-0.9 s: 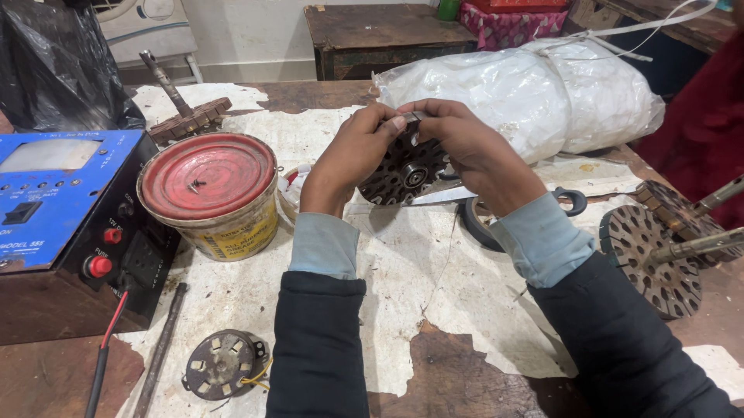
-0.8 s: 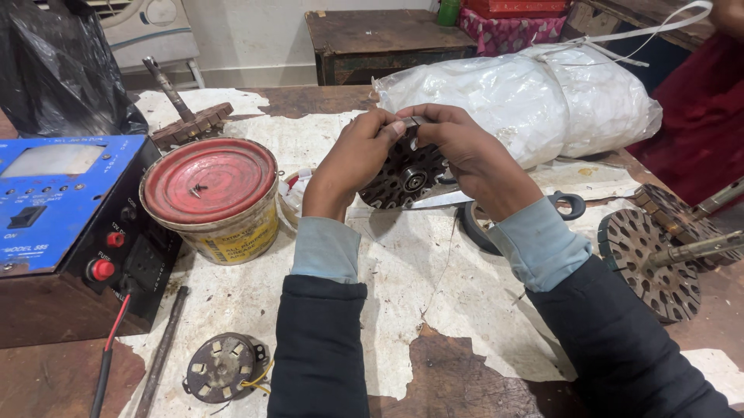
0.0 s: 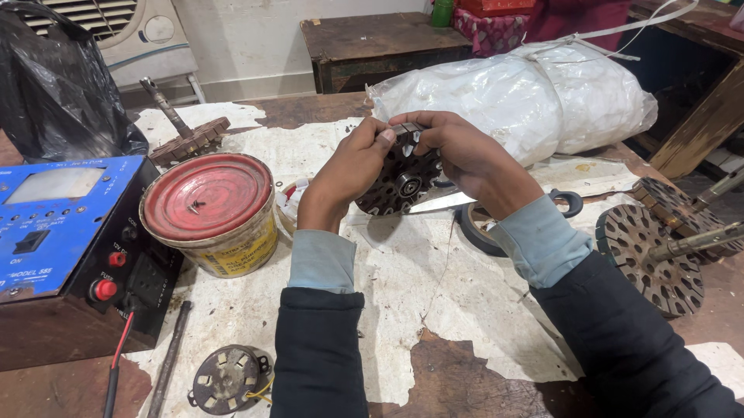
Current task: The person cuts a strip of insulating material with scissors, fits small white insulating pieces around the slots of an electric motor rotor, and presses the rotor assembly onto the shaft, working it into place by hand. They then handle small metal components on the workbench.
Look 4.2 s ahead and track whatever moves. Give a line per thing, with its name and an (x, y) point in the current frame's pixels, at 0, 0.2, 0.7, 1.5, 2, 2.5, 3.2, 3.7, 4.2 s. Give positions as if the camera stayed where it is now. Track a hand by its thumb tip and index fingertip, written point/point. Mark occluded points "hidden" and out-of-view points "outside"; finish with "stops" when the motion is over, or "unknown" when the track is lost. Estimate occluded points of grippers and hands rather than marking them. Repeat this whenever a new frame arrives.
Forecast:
left hand: (390, 130)/(392, 138) (391, 130)/(392, 137) (388, 128)/(391, 142) (390, 132)/(389, 138) (383, 134)/(383, 140) (380, 137)/(376, 144) (381, 134)/(385, 136) (345, 120)/(343, 122) (347, 148)/(328, 148)
right hand: (418, 149)/(390, 126) (413, 145)/(395, 126) (411, 146)/(399, 130) (412, 140)/(402, 125) (414, 140)/(404, 126) (407, 142)/(399, 122) (406, 141)/(396, 125) (417, 126)/(409, 101) (420, 102)/(414, 85)

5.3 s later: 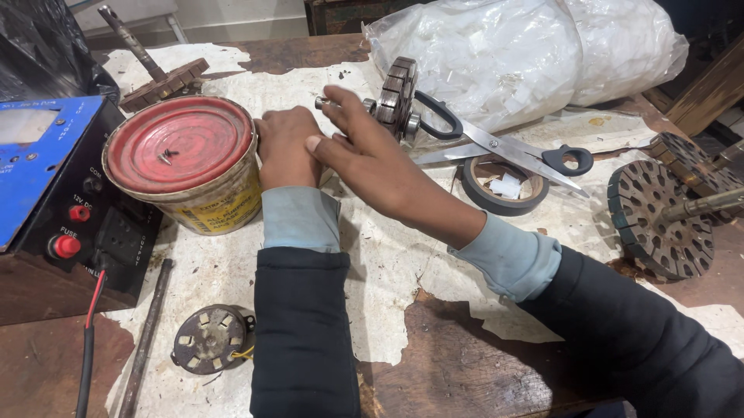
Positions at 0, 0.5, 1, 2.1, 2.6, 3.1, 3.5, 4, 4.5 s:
slotted metal motor rotor with shaft: (396, 107) (396, 107) (396, 107) (396, 107) (394, 129) (402, 138) (397, 138) stops
left hand: (335, 130)/(310, 126) (326, 127)/(315, 120) (318, 131)/(317, 128) (316, 124)/(300, 105) (328, 132)/(303, 116) (354, 142)/(304, 120) (337, 145)/(320, 124) (344, 138)/(335, 131) (342, 109)/(337, 117)
right hand: (312, 141)/(323, 85) (317, 145)/(319, 84) (378, 73)/(359, 57) (379, 74)/(389, 29) (362, 125)/(414, 92) (368, 116)/(432, 114) (359, 108)/(421, 124) (357, 104)/(415, 120) (358, 107)/(413, 122)

